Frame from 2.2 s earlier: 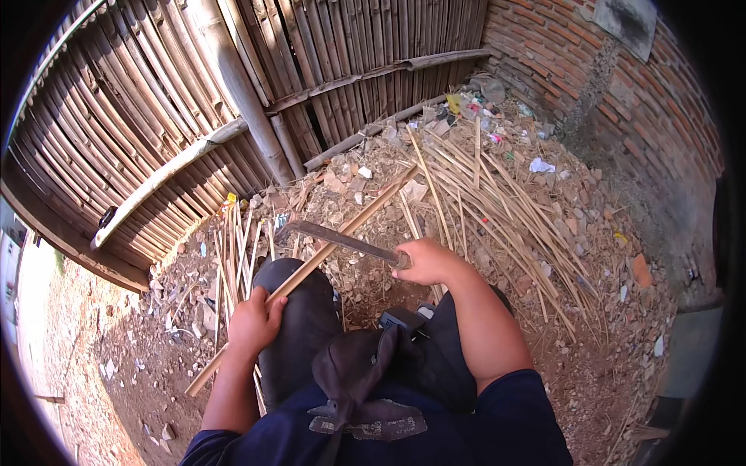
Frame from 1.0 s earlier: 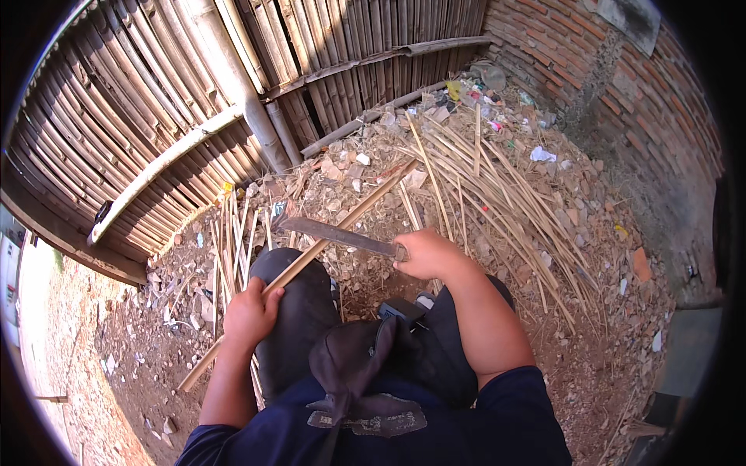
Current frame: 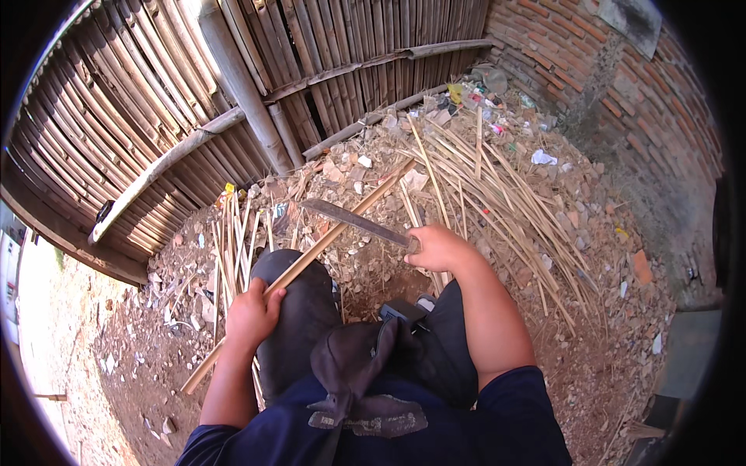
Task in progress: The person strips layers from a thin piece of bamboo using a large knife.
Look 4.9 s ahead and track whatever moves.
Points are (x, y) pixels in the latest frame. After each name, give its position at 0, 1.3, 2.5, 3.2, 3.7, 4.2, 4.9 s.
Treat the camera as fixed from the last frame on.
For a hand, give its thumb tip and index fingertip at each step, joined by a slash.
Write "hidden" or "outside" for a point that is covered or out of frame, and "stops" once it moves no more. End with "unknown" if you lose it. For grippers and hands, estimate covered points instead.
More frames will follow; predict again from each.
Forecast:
large knife (machete): (364, 224) (345, 240) stops
right hand: (407, 259)/(408, 238) (399, 267)/(398, 250) (402, 268)/(402, 250) (397, 269)/(401, 252) stops

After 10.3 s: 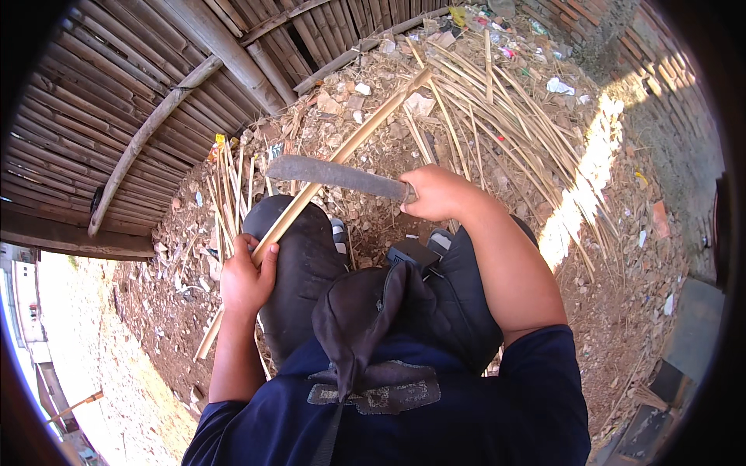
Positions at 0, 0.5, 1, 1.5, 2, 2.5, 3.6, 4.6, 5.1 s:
long bamboo strip: (298, 204) (294, 199) (289, 177) (288, 201) stops
large knife (machete): (342, 176) (344, 160) (393, 89) (337, 167) (332, 176) (342, 153) (356, 141) (327, 178) (342, 158)
right hand: (403, 211)/(403, 192) (409, 197)/(409, 180) (424, 160)/(435, 130) (405, 195)/(404, 181) (404, 198)/(404, 179) (407, 187)/(410, 168) (408, 176)/(417, 160) (390, 200)/(393, 181) (401, 192)/(403, 173)

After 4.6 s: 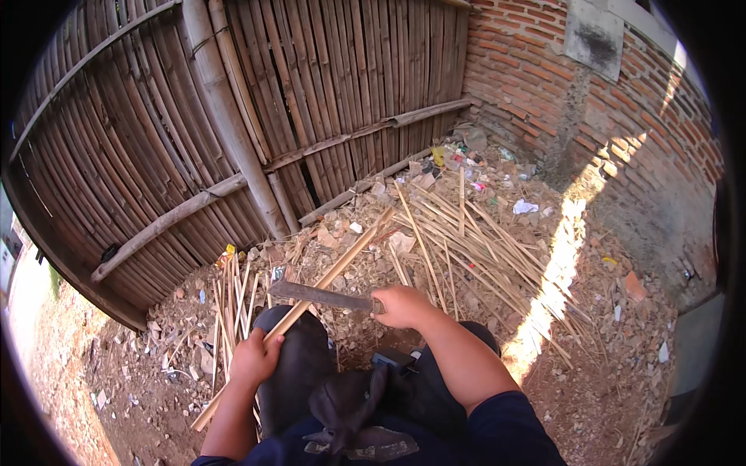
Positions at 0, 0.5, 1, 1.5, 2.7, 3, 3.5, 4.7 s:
large knife (machete): (328, 297) (340, 283) (340, 284) (337, 283) (352, 266) (337, 284) (355, 270) (359, 272)
right hand: (376, 316)/(379, 303) (385, 311)/(387, 297) (383, 313)/(386, 299) (381, 313)/(385, 301) (388, 303)/(390, 293) (384, 312)/(384, 300) (393, 305)/(392, 292) (395, 306)/(398, 293)

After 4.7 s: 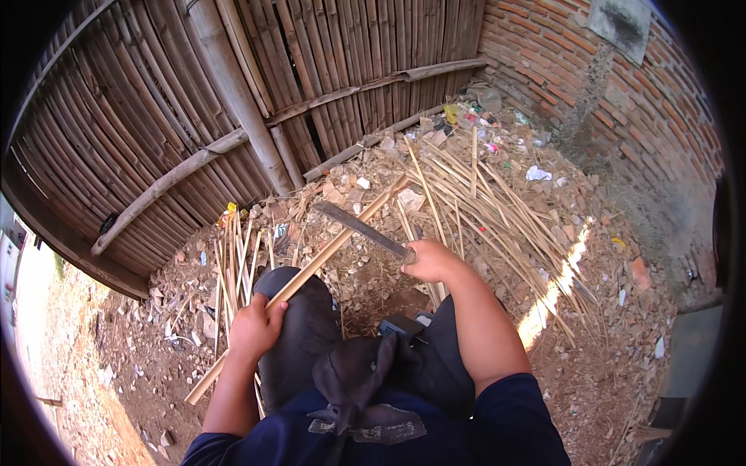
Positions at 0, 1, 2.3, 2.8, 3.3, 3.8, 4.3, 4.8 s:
large knife (machete): (367, 231) (353, 241) (354, 242) (353, 243) (354, 241) (363, 241) (356, 245) (360, 239)
right hand: (404, 269)/(408, 254) (396, 278)/(399, 261) (394, 280)/(398, 265) (394, 281)/(397, 265) (394, 281)/(397, 262) (405, 276)/(406, 257) stops

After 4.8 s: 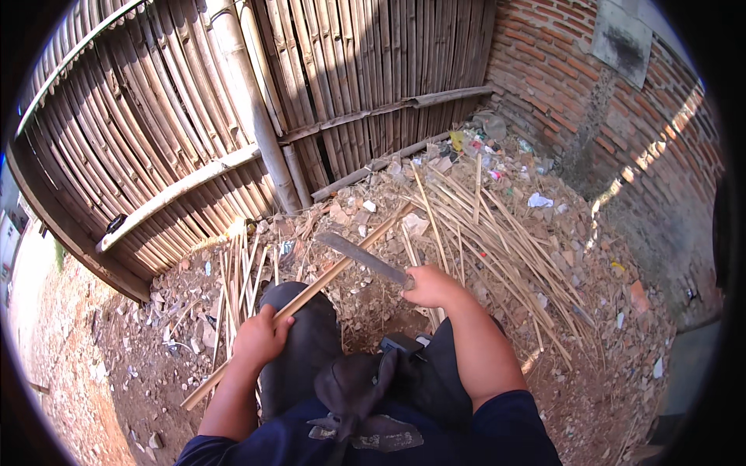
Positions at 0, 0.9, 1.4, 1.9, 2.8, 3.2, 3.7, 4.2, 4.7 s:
large knife (machete): (366, 259) (360, 265) (355, 264) (356, 263) (374, 250) (348, 281) (354, 272) (363, 261) (363, 263)
right hand: (404, 295)/(407, 281) (400, 300)/(403, 287) (395, 300)/(401, 288) (397, 300)/(400, 286) (408, 290)/(414, 278) (397, 309)/(400, 294) (399, 305)/(403, 292) (402, 299)/(405, 287) (403, 300)/(405, 287)

